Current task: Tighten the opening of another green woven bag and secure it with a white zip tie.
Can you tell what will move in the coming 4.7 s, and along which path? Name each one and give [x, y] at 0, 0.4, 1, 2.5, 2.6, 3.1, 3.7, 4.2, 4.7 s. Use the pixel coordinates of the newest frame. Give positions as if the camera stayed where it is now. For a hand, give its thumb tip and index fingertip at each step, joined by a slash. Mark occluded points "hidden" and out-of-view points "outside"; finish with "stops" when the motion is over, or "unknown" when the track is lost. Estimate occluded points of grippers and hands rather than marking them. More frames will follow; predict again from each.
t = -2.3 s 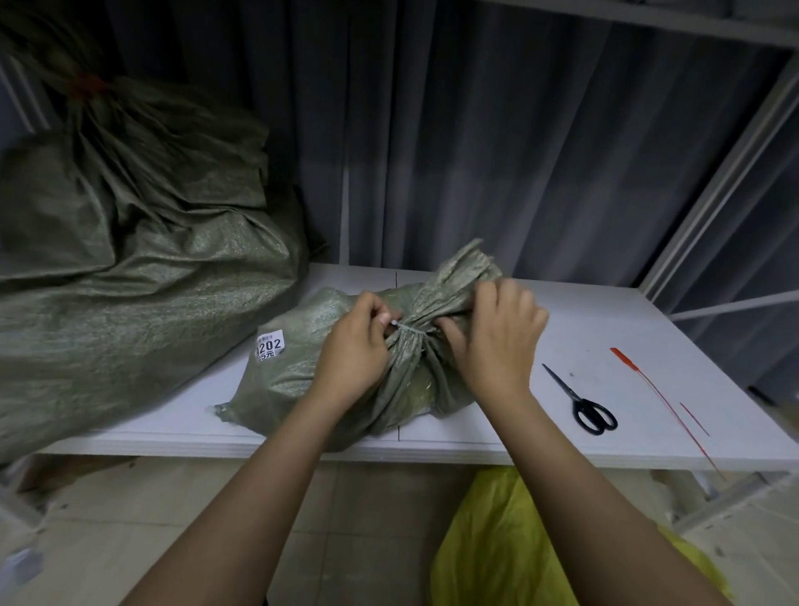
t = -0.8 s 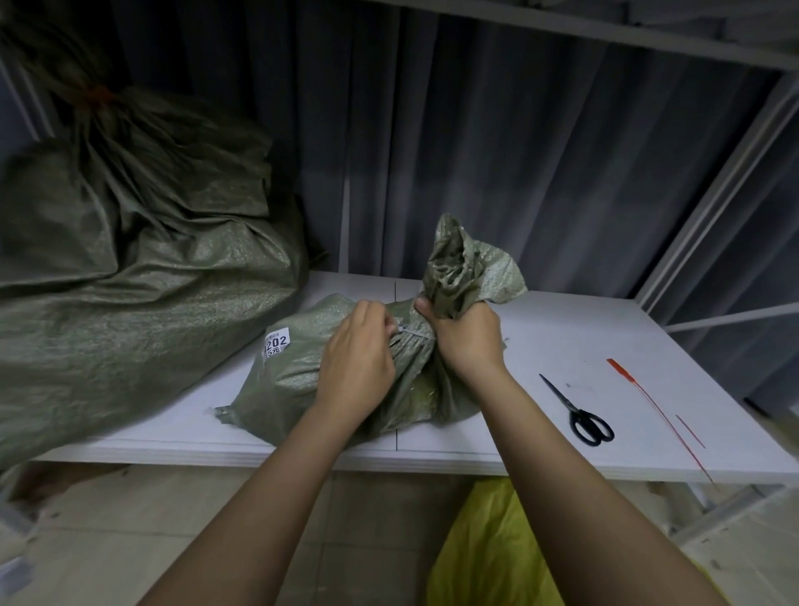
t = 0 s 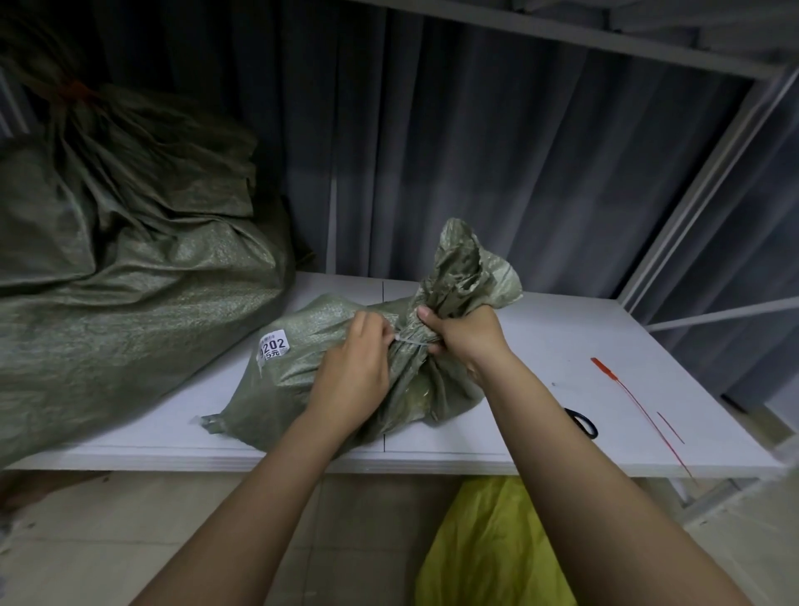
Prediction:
small green woven bag: [368, 356] [362, 360] [362, 363] [373, 371] [375, 370] [374, 371] [376, 370] [380, 366] [380, 364]
white zip tie: [409, 341] [415, 344] [401, 342] [400, 340] [400, 340] [396, 339] [398, 336] [400, 336] [397, 324]
left hand: [391, 332]/[384, 334] [401, 338]/[393, 338] [390, 335]/[378, 335] [387, 330]/[381, 326] [389, 329]/[381, 326] [382, 335]/[384, 335] [411, 344]/[394, 335] [395, 338]/[394, 343] [393, 321]/[394, 325]
right hand: [411, 306]/[424, 314] [415, 296]/[428, 320] [436, 318]/[439, 332] [394, 347]/[400, 325] [395, 343]/[398, 322] [400, 346]/[402, 345] [412, 340]/[406, 336] [407, 337]/[404, 335] [409, 328]/[413, 321]

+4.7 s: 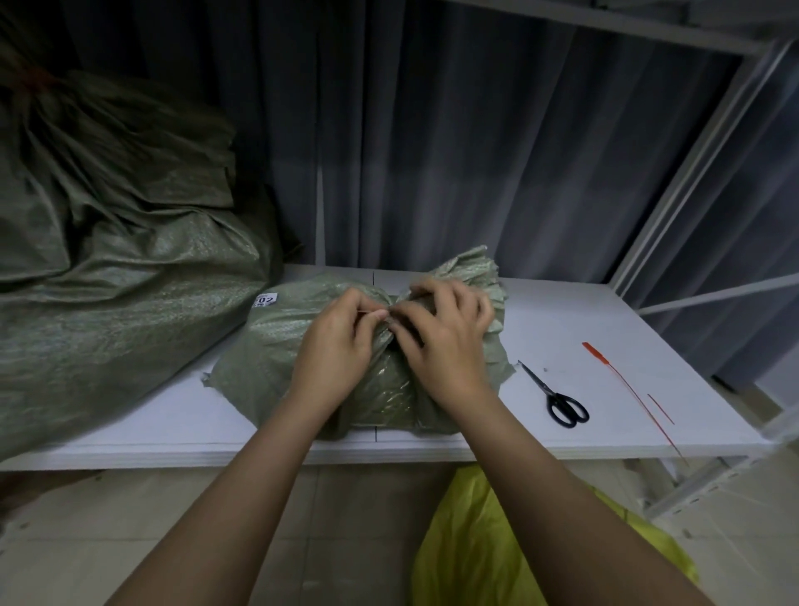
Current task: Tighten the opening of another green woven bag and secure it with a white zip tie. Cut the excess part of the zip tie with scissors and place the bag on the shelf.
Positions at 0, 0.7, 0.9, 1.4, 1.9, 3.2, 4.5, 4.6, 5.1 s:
white zip tie: [382, 312] [392, 308] [402, 302] [418, 256] [424, 271] [432, 293] [382, 292] [378, 293] [368, 284]
black-handled scissors: [556, 399] [556, 399] [556, 399] [556, 399] [556, 399] [556, 399] [461, 320] [448, 316] [413, 315]
left hand: [378, 310]/[379, 314] [384, 309]/[385, 316] [395, 305]/[402, 301] [413, 288]/[386, 238] [419, 279]/[418, 247] [460, 302]/[456, 297] [391, 289]/[396, 284] [380, 287]/[383, 283] [368, 264]/[370, 259]
right hand: [394, 317]/[398, 310] [399, 313]/[402, 313] [405, 309]/[402, 303] [426, 252]/[422, 256] [436, 262]/[428, 266] [542, 368]/[532, 362] [466, 331]/[481, 338] [456, 327]/[480, 333] [428, 346]/[455, 323]

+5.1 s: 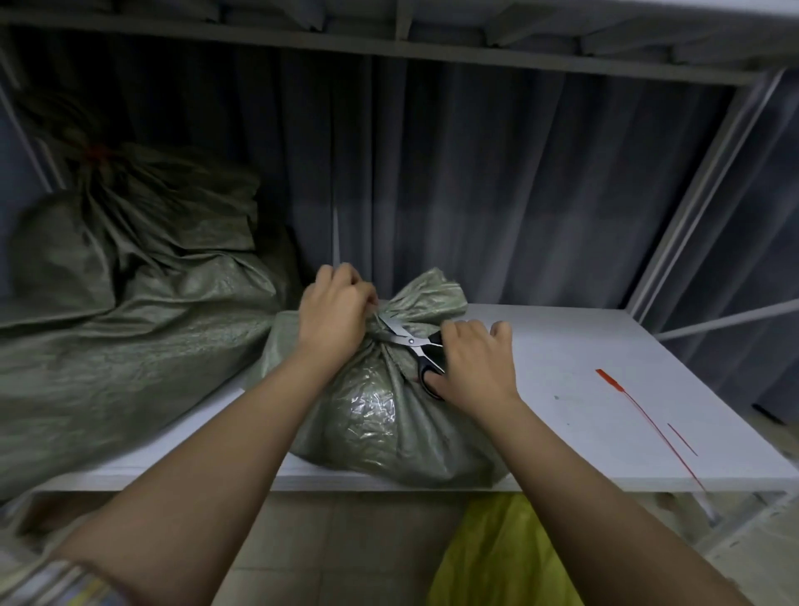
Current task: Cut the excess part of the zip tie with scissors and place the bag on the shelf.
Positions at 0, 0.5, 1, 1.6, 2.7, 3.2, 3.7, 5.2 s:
small green woven bag: [381, 394] [416, 380] [424, 385] [423, 386] [422, 370] stops
white zip tie: [376, 315] [405, 295] [409, 307] [411, 314] hidden [380, 302] stops
black-handled scissors: [417, 344] [431, 317] [434, 312] [433, 316] [562, 332] [676, 406] [704, 441] [689, 421]
left hand: [367, 298]/[370, 293] [400, 267]/[408, 263] [405, 281]/[409, 282] [407, 278]/[410, 280] [518, 322]/[522, 325] [664, 423]/[672, 434] [660, 424]/[655, 428] [554, 348]/[553, 339]
right hand: [426, 374]/[451, 351] [433, 328]/[458, 309] [439, 321]/[461, 290] [433, 334]/[458, 291] [545, 345]/[555, 353] [689, 426]/[701, 433] [735, 454]/[741, 465] [556, 360]/[546, 356]

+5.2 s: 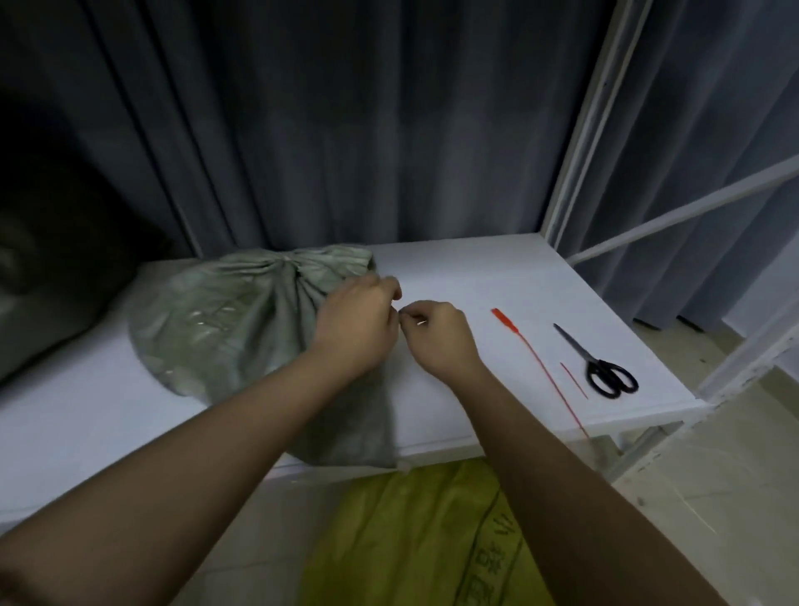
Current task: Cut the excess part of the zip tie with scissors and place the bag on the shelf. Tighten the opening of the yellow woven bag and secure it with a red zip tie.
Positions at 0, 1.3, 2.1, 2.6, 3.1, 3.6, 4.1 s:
small green woven bag: [262, 337] [167, 339] [118, 334] [128, 345] stops
yellow woven bag: [431, 537] [431, 537] [431, 537] [431, 537] [429, 588] [434, 601] [405, 587]
left hand: [388, 299]/[395, 285] [70, 348]/[57, 289] [84, 382]/[98, 332] outside/[229, 540] outside outside outside
right hand: [402, 312]/[397, 307] [75, 353]/[116, 302] [168, 392]/[177, 354] outside/[350, 576] outside outside [313, 558]/[330, 550]

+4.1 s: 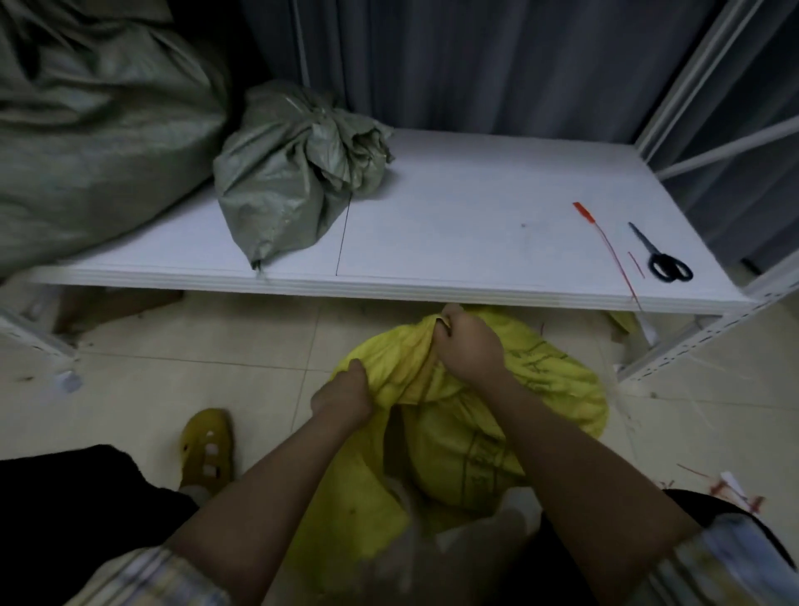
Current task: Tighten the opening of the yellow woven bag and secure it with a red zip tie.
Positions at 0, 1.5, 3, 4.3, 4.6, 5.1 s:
yellow woven bag: [443, 419] [279, 345] [357, 294] [334, 283] [319, 257] [358, 218]
left hand: [367, 399]/[353, 362] [148, 146]/[140, 72] [365, 65]/[366, 78] [347, 77]/[320, 63] outside/[207, 7] outside
right hand: [437, 316]/[444, 319] [302, 30]/[358, 74] [397, 26]/[355, 87] outside/[465, 8] [480, 57]/[503, 60] outside

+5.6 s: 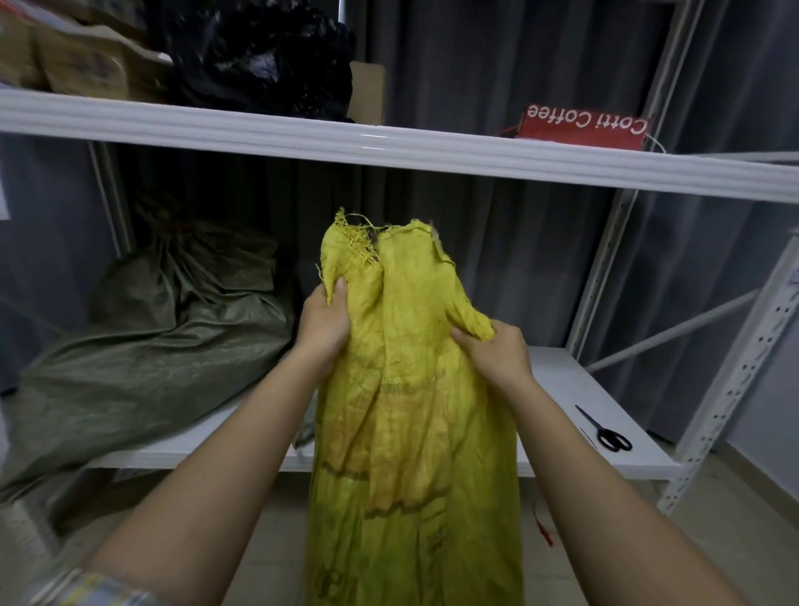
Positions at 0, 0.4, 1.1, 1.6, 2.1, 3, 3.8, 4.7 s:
yellow woven bag: [412, 425] [410, 437] [408, 425] [408, 463] [409, 481] [409, 523] [379, 572] [389, 566]
left hand: [340, 272]/[339, 275] [391, 326]/[382, 321] [412, 330]/[361, 280] [423, 365]/[400, 331] [415, 376]/[378, 338] [428, 455]/[428, 444] [405, 558]/[373, 478] [391, 527]/[385, 489]
right hand: [452, 324]/[463, 326] [480, 318]/[488, 327] [423, 319]/[430, 316] [422, 359]/[455, 327] [407, 411]/[410, 402] [400, 520]/[417, 461] [364, 508]/[352, 501] [415, 500]/[375, 451]

